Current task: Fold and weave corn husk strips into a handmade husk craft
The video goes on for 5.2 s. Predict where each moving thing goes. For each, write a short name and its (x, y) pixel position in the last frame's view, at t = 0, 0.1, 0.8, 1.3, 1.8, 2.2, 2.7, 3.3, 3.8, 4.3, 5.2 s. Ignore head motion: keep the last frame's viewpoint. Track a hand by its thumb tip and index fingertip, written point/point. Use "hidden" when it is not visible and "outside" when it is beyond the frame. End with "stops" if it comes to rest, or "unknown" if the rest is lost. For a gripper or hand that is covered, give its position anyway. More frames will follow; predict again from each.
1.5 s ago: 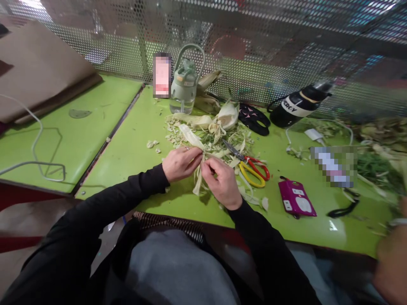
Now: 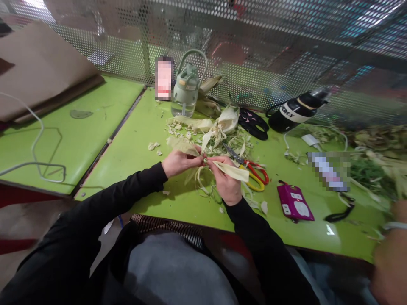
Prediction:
knotted corn husk strips: (204, 158) (205, 155) (203, 157) (206, 156) (203, 158) (207, 157) (206, 158) (204, 150) (203, 147) (202, 145) (216, 153)
left hand: (205, 157)/(203, 159) (204, 157)/(203, 157) (203, 157)/(201, 157) (207, 160)/(205, 157) (203, 158)/(201, 157) (206, 164)/(206, 158) (207, 162)/(205, 158) (202, 155)/(202, 148) (198, 155)/(203, 147) (198, 145)/(203, 144) (201, 161)/(217, 150)
right hand: (209, 159)/(207, 160) (209, 157)/(208, 159) (206, 157)/(207, 160) (209, 156)/(208, 155) (204, 159)/(207, 162) (211, 154)/(210, 155) (211, 156)/(211, 156) (201, 160)/(204, 162) (198, 165)/(200, 161) (210, 159)/(209, 156) (208, 157)/(213, 157)

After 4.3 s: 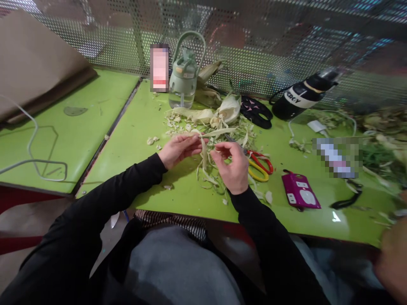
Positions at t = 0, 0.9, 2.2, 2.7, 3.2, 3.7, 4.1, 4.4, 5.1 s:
knotted corn husk strips: (202, 138) (217, 145) (204, 143) (209, 145) (213, 147) (203, 145) (202, 150) (204, 151) (198, 154)
left hand: (198, 138)/(203, 136) (202, 155)/(218, 143) (200, 144)/(203, 139) (204, 148)/(206, 141) (205, 143)/(210, 143) (201, 144)/(204, 142) (204, 151)/(202, 146) (204, 154)/(203, 148) (200, 157)/(198, 152)
right hand: (211, 152)/(210, 148) (210, 150)/(214, 150) (216, 148)/(222, 148) (209, 149)/(210, 154) (225, 142)/(221, 148) (214, 149)/(212, 147) (202, 160)/(198, 158) (211, 147)/(212, 151) (198, 160)/(200, 159)

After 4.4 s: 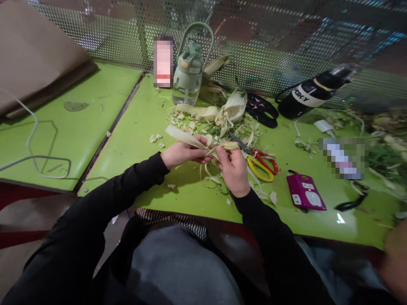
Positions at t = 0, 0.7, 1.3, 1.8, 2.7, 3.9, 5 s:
knotted corn husk strips: (209, 150) (203, 153) (209, 152) (207, 155) (204, 155) (210, 159) (204, 161)
left hand: (209, 153)/(208, 147) (204, 156)/(203, 151) (214, 158)/(212, 157) (210, 162)/(208, 164) (209, 172)/(203, 168) (207, 164)/(202, 174) (205, 169)/(206, 165)
right hand: (216, 147)/(217, 150) (202, 159)/(205, 158) (210, 151)/(217, 154) (209, 158)/(203, 157) (204, 159)/(199, 156) (219, 149)/(210, 149) (206, 161)/(206, 162)

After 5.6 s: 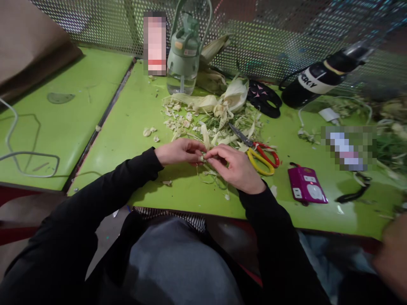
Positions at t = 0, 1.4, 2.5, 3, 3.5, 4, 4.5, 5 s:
knotted corn husk strips: (203, 156) (211, 141) (206, 143) (202, 132) (213, 146) (212, 152) (212, 153) (205, 157)
left hand: (205, 163)/(207, 157) (213, 150)/(210, 145) (209, 143)/(204, 138) (204, 135)/(198, 128) (211, 155)/(211, 144) (213, 161)/(211, 156) (214, 156)/(211, 159) (213, 167)/(204, 174)
right hand: (209, 158)/(206, 160) (212, 144)/(214, 146) (204, 146)/(208, 155) (197, 163)/(202, 169) (216, 141)/(216, 142) (215, 144)/(209, 144) (219, 144)/(219, 149) (201, 156)/(203, 155)

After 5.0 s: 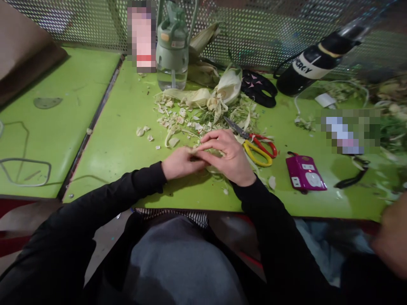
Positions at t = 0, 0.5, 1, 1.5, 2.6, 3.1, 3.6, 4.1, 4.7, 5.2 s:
knotted corn husk strips: (200, 152) (209, 167) (198, 136) (200, 135) (204, 141) stops
left hand: (209, 163)/(201, 170) (218, 169)/(206, 180) (195, 135)/(207, 131) (202, 136)/(203, 135) (202, 140)/(195, 139) (209, 145)/(208, 148) (203, 134)/(196, 148) (209, 147)/(203, 143) (204, 151)/(198, 148) (204, 148)/(201, 149)
right hand: (196, 152)/(198, 150) (201, 144)/(204, 148) (192, 150)/(197, 156) (200, 155)/(207, 166) (220, 131)/(221, 137) (205, 141)/(205, 138) (207, 140)/(206, 141) stops

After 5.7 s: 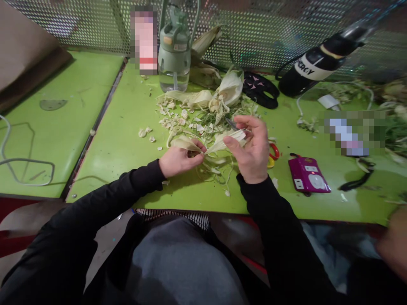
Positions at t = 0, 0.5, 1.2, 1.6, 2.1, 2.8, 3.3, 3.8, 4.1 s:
knotted corn husk strips: (207, 152) (204, 148) (209, 148) (206, 152) (207, 144) (199, 133) (202, 136) (182, 113) (205, 136)
left hand: (201, 156)/(203, 155) (204, 156)/(200, 162) (207, 150)/(208, 155) (217, 166)/(207, 163) (206, 146)/(208, 142) (198, 134)/(200, 129) (201, 140)/(198, 136) (187, 115)/(185, 120) (212, 142)/(201, 139)
right hand: (218, 139)/(223, 126) (203, 145)/(203, 148) (207, 136)/(209, 141) (202, 142)/(205, 149) (210, 143)/(210, 142) (198, 150)/(204, 151) (205, 145)/(206, 151) (209, 143)/(214, 150) (206, 149)/(209, 152)

